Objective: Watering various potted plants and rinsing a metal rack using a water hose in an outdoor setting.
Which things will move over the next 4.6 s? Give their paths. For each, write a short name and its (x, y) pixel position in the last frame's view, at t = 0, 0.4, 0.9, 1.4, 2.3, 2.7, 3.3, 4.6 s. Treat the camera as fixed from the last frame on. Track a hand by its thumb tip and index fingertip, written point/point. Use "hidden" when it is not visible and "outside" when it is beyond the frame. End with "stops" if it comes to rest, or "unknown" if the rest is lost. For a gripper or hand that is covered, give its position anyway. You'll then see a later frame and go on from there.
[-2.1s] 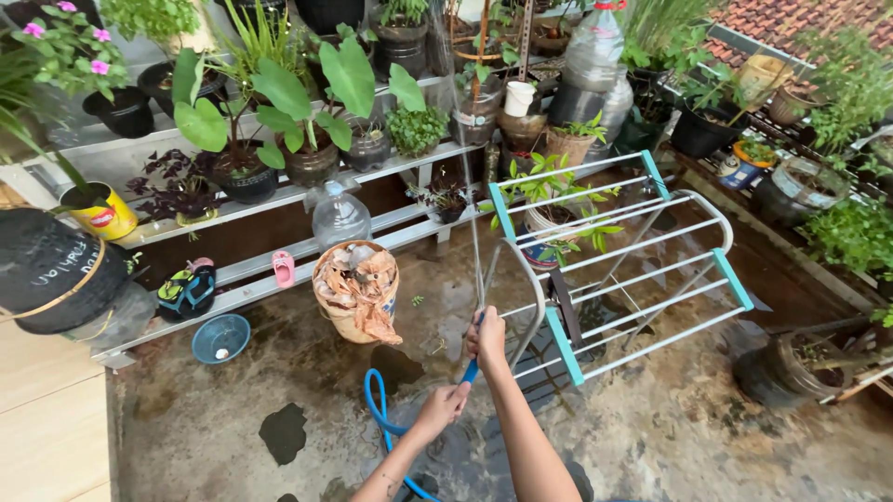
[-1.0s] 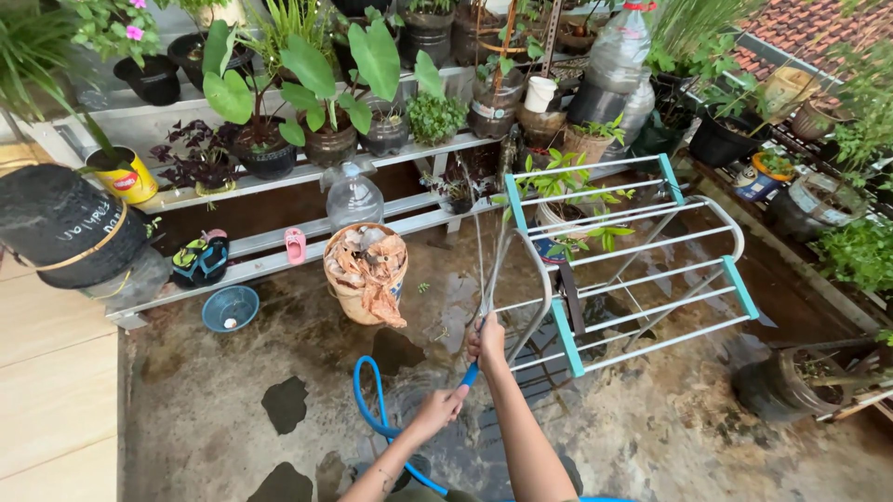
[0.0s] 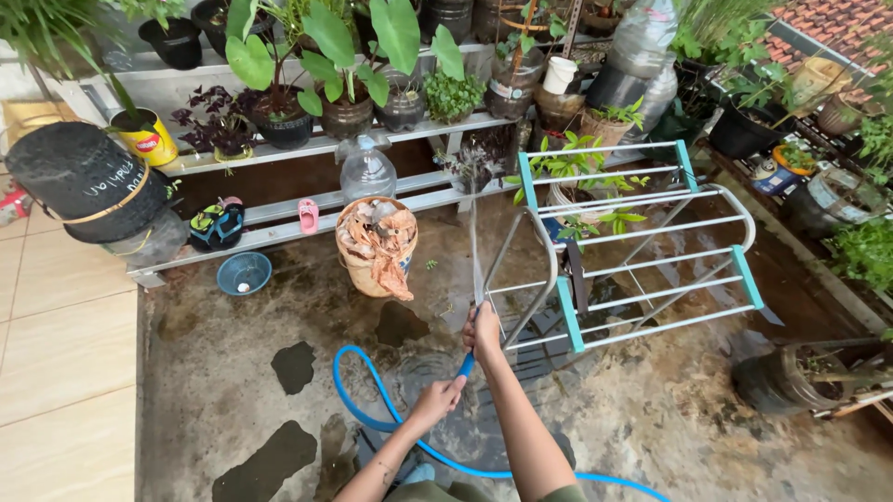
blue garden hose: (466, 365) (467, 365) (468, 370) (471, 380) (474, 398) (475, 389) (511, 383) (650, 437)
left hand: (464, 375)/(455, 402) (465, 376)/(453, 403) (466, 381)/(454, 407) (464, 392)/(451, 418) (468, 413)/(453, 438) (469, 401)/(459, 427) (508, 395)/(503, 422) (648, 452)/(627, 473)
right hand: (481, 303)/(472, 315) (484, 303)/(475, 315) (487, 308)/(477, 321) (494, 310)/(480, 327) (499, 329)/(484, 343) (496, 321)/(483, 335) (519, 313)/(511, 330) (674, 369)/(662, 380)

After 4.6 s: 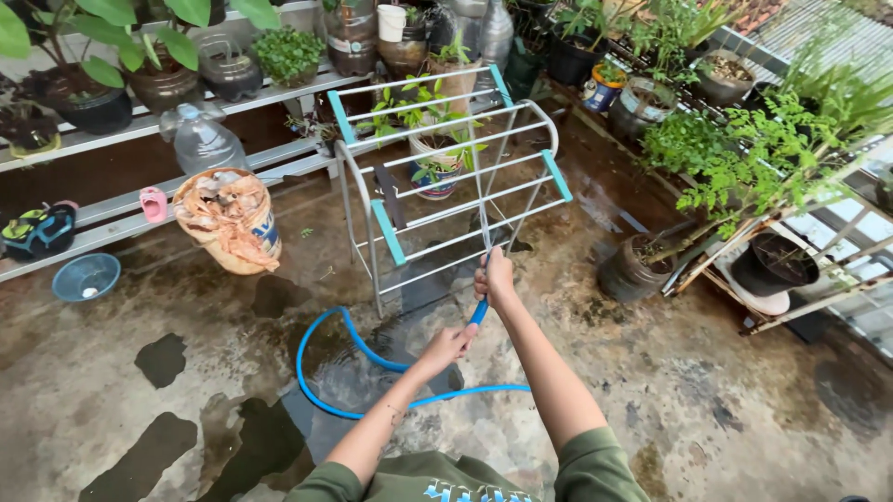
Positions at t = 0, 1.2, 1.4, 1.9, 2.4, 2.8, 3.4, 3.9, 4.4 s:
blue garden hose: (479, 312) (513, 311) (513, 301) (522, 281) (520, 278) (526, 276) (540, 277) stops
left hand: (475, 324)/(464, 349) (509, 320)/(498, 343) (509, 309)/(500, 332) (515, 288)/(503, 310) (515, 284)/(504, 304) (521, 283)/(509, 305) (536, 283)/(525, 305) (537, 283)/(527, 304) (530, 280)/(521, 301)
right hand: (492, 250)/(483, 262) (531, 254)/(522, 266) (531, 245)/(520, 257) (547, 234)/(538, 242) (549, 232)/(538, 239) (550, 231)/(540, 237) (563, 232)/(551, 238) (563, 229)/(552, 234) (557, 224)/(546, 232)

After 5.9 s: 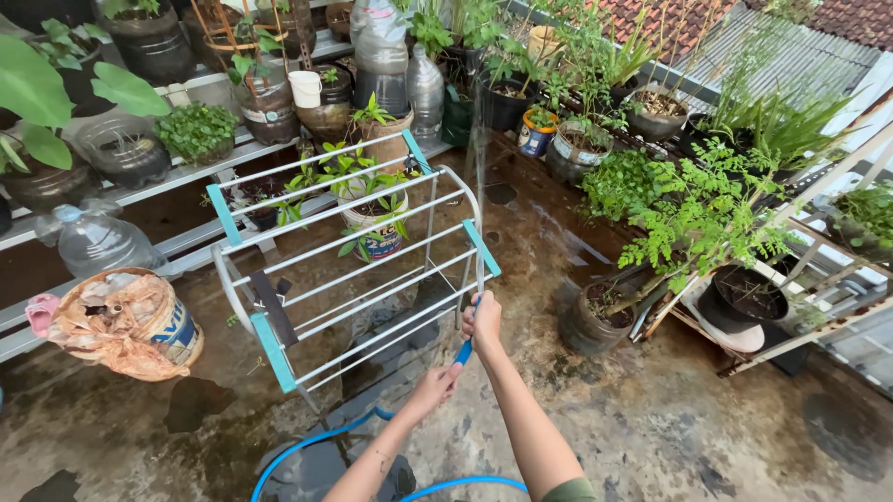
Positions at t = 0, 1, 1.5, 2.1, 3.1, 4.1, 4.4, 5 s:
blue garden hose: (465, 351) (465, 327) (461, 346) (453, 345) (444, 352) (416, 357) (392, 370) (330, 398)
left hand: (461, 362)/(454, 387) (460, 338)/(456, 363) (457, 356)/(454, 382) (449, 355)/(447, 379) (440, 362)/(440, 387) (414, 366)/(418, 391) (393, 378)/(401, 403) (330, 401)/(354, 416)
right hand: (485, 290)/(474, 298) (486, 266)/(475, 274) (474, 285)/(466, 296) (465, 284)/(456, 293) (452, 290)/(443, 300) (417, 289)/(409, 301) (379, 305)/(375, 319) (277, 345)/(282, 364)

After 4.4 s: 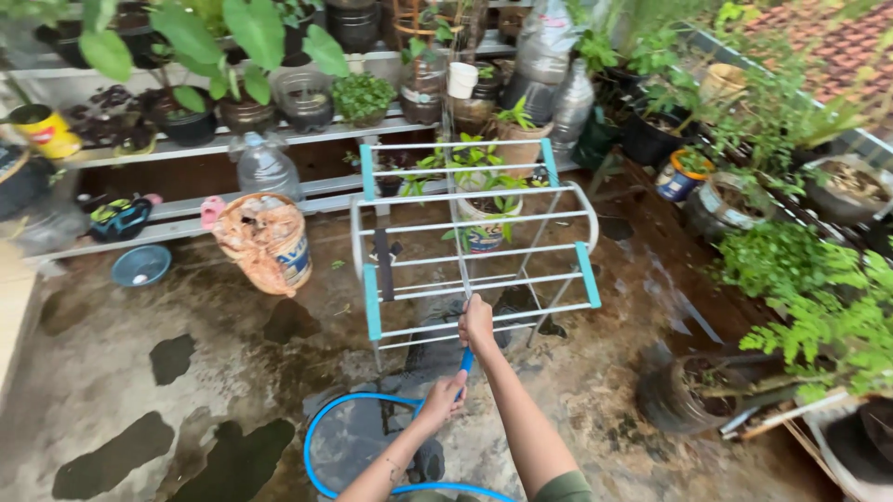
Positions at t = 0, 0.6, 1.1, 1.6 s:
blue garden hose: (466, 361) (406, 364) (467, 357) (533, 384)
left hand: (466, 369)/(465, 395) (406, 367)/(420, 389) (463, 365)/(462, 389) (527, 394)/(516, 418)
right hand: (474, 296)/(465, 309) (377, 300)/(375, 319) (476, 294)/(467, 306) (566, 330)/(553, 336)

